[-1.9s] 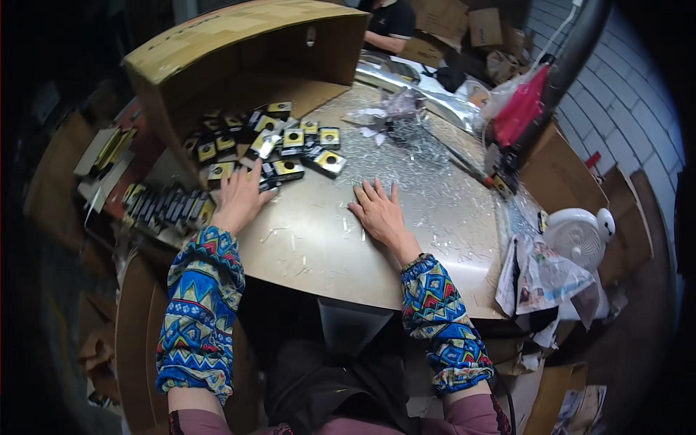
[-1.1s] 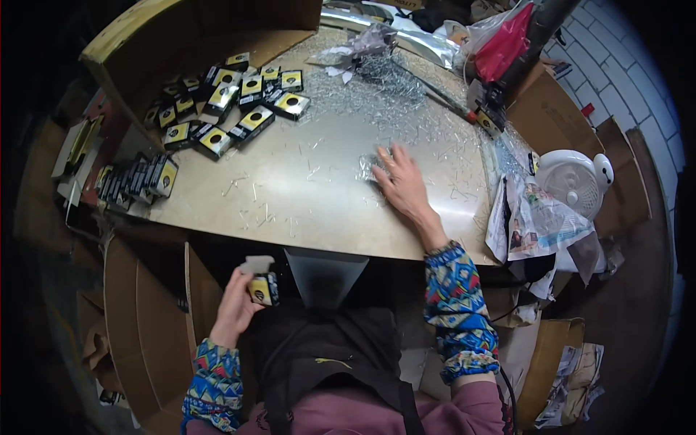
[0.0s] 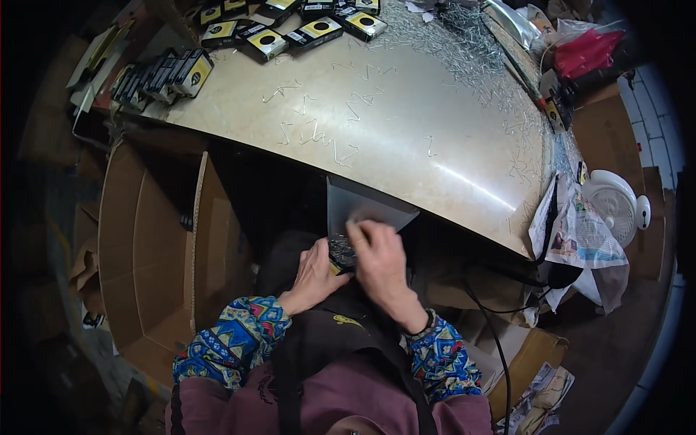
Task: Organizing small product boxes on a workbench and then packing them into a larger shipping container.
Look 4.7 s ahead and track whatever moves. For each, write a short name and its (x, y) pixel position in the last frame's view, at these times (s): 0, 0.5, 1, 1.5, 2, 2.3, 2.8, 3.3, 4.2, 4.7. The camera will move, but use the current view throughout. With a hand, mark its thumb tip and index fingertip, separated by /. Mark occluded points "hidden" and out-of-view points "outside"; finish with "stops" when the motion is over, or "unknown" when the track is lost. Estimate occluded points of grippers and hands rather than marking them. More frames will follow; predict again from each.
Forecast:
small black and yellow box: (336, 264) (315, 267) (331, 224) (352, 222) (391, 189) (370, 205) (362, 207) (359, 142) (320, 232) (337, 269)
bunch of metal pins: (341, 248) (316, 266) (334, 218) (356, 218) (403, 177) (377, 199) (359, 204) (395, 140) (408, 95) (408, 95)
left hand: (343, 272)/(333, 245) (324, 281)/(315, 243) (350, 240)/(323, 197) (360, 242)/(362, 197) (367, 237)/(349, 180) (376, 228)/(360, 174) (367, 223)/(355, 184) (344, 166)/(351, 116) (324, 246)/(318, 219) (341, 254)/(344, 251)
right hand: (364, 253)/(353, 230) (356, 270)/(343, 251) (369, 241)/(366, 219) (372, 227)/(372, 217) (429, 194)/(426, 182) (409, 202)/(406, 187) (379, 218)/(379, 201) (442, 144)/(434, 145) (337, 232)/(331, 225) (370, 265)/(365, 260)

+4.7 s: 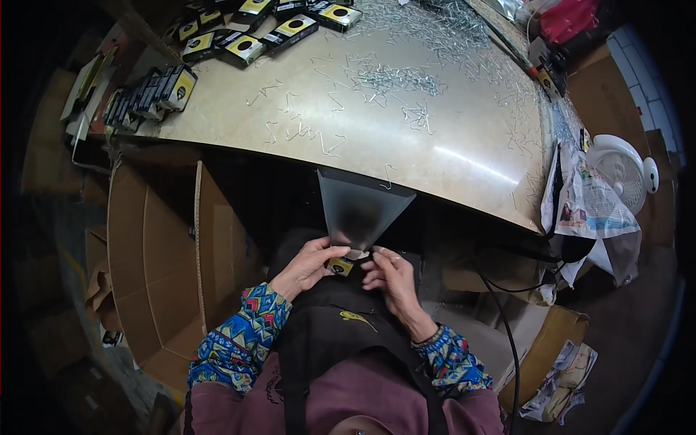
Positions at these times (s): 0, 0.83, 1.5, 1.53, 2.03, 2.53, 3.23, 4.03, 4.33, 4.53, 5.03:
small black and yellow box: (343, 262) (344, 260) (345, 268) (345, 268) (340, 261) (329, 242) (343, 204) (353, 202) (351, 192) (352, 192) (343, 188)
bunch of metal pins: (394, 82) (382, 131) (349, 219) (351, 226) (339, 236) (329, 244) (349, 195) (363, 195) (359, 184) (356, 182) (348, 178)
left hand: (345, 247)/(349, 243) (346, 245)/(349, 242) (346, 257)/(348, 247) (346, 257)/(348, 245) (353, 272)/(341, 244) (342, 260)/(321, 216) (361, 227)/(329, 183) (358, 227)/(338, 171) (364, 218)/(334, 170) (364, 214)/(331, 169) (366, 209)/(326, 166)
right hand: (375, 254)/(370, 250) (403, 101)/(408, 87) (369, 199)/(363, 172) (373, 204)/(364, 176) (355, 274)/(338, 250) (366, 239)/(361, 219) (373, 212)/(372, 196) (383, 194)/(381, 183) (385, 189)/(383, 168) (372, 192)/(382, 153) (368, 201)/(380, 166)

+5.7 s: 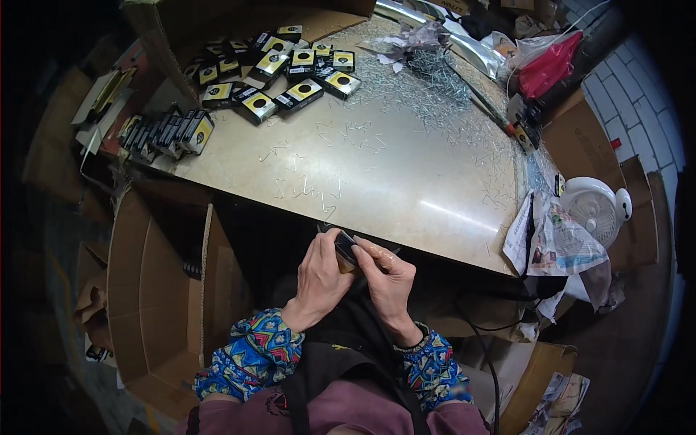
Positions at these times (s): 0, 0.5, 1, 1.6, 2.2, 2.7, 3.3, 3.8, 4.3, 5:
small black and yellow box: (346, 251) (352, 255) (379, 195) (211, 133) stops
small black and yellow box: (340, 84) (340, 84) (340, 84) (340, 84) (353, 99) (290, 171) (327, 308) (330, 306) (314, 300) (339, 266)
bunch of metal pins: hidden hidden hidden (416, 113) (400, 143) (381, 181) (352, 211) (340, 290) (313, 302) hidden
left hand: (352, 261)/(338, 229) (361, 266)/(350, 230) (360, 210)/(352, 185) (331, 97)/(329, 76) (341, 108)/(351, 81) (289, 164)/(299, 164) (325, 295)/(329, 293) (337, 303)/(335, 291) (320, 316)/(311, 281) (351, 280)/(322, 236)
right hand: (356, 254)/(359, 238) (366, 257)/(366, 248) (394, 208)/(401, 184) (400, 121)/(406, 112) (395, 144)/(400, 122) (374, 165)/(376, 142) (330, 219)/(333, 191) (376, 275)/(358, 258) (347, 306)/(335, 285) (341, 259)/(360, 225)

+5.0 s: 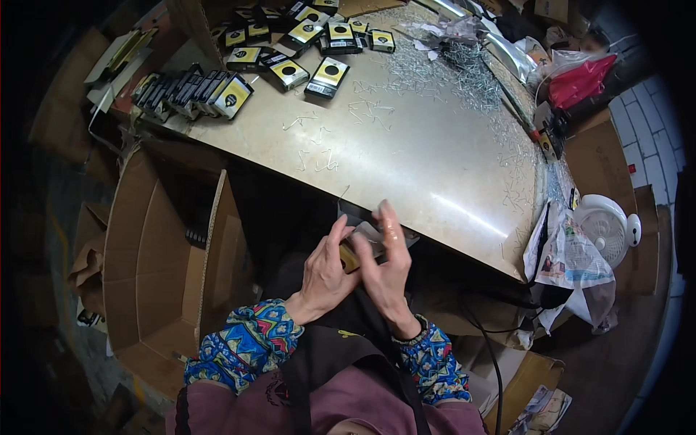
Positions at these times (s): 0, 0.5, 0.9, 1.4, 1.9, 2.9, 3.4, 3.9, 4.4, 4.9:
small black and yellow box: (355, 250) (349, 247) (352, 248) (350, 247) (361, 234) (277, 137) (244, 100) stops
small black and yellow box: (327, 78) (327, 78) (327, 78) (327, 78) (327, 78) (328, 88) (369, 103) (312, 188) (335, 293) (337, 286)
bunch of metal pins: hidden hidden hidden hidden hidden (410, 80) (438, 147) (397, 129) (371, 193) (350, 273)
left hand: (362, 265)/(339, 217) (359, 259)/(346, 225) (356, 262)/(345, 230) (359, 253)/(343, 230) (364, 252)/(344, 214) (299, 92)/(338, 74) (366, 118)/(367, 97) (301, 157)/(312, 155) (338, 281)/(338, 274) (345, 291)/(339, 272)
right hand: (357, 242)/(380, 209) (361, 256)/(362, 239) (362, 250)/(361, 239) (363, 253)/(361, 238) (390, 238)/(393, 221) (384, 84)/(393, 71) (427, 167)/(431, 146) (384, 131)/(388, 109) (346, 193)/(356, 165) (389, 258)/(370, 237)

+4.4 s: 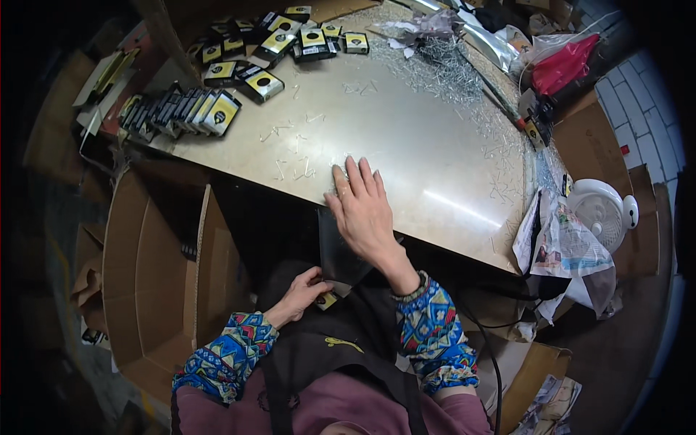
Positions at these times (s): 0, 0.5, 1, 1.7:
small black and yellow box: (328, 297) (329, 291) (316, 297) (335, 250)
bunch of metal pins: (353, 196) (336, 277) (315, 298) (341, 244)
left hand: (330, 285)/(331, 278) (337, 295)/(331, 277) (323, 309)/(316, 273) (347, 269)/(330, 228)
right hand: (328, 198)/(336, 169) (375, 260)/(354, 240) (351, 291)/(341, 272) (358, 266)/(358, 238)

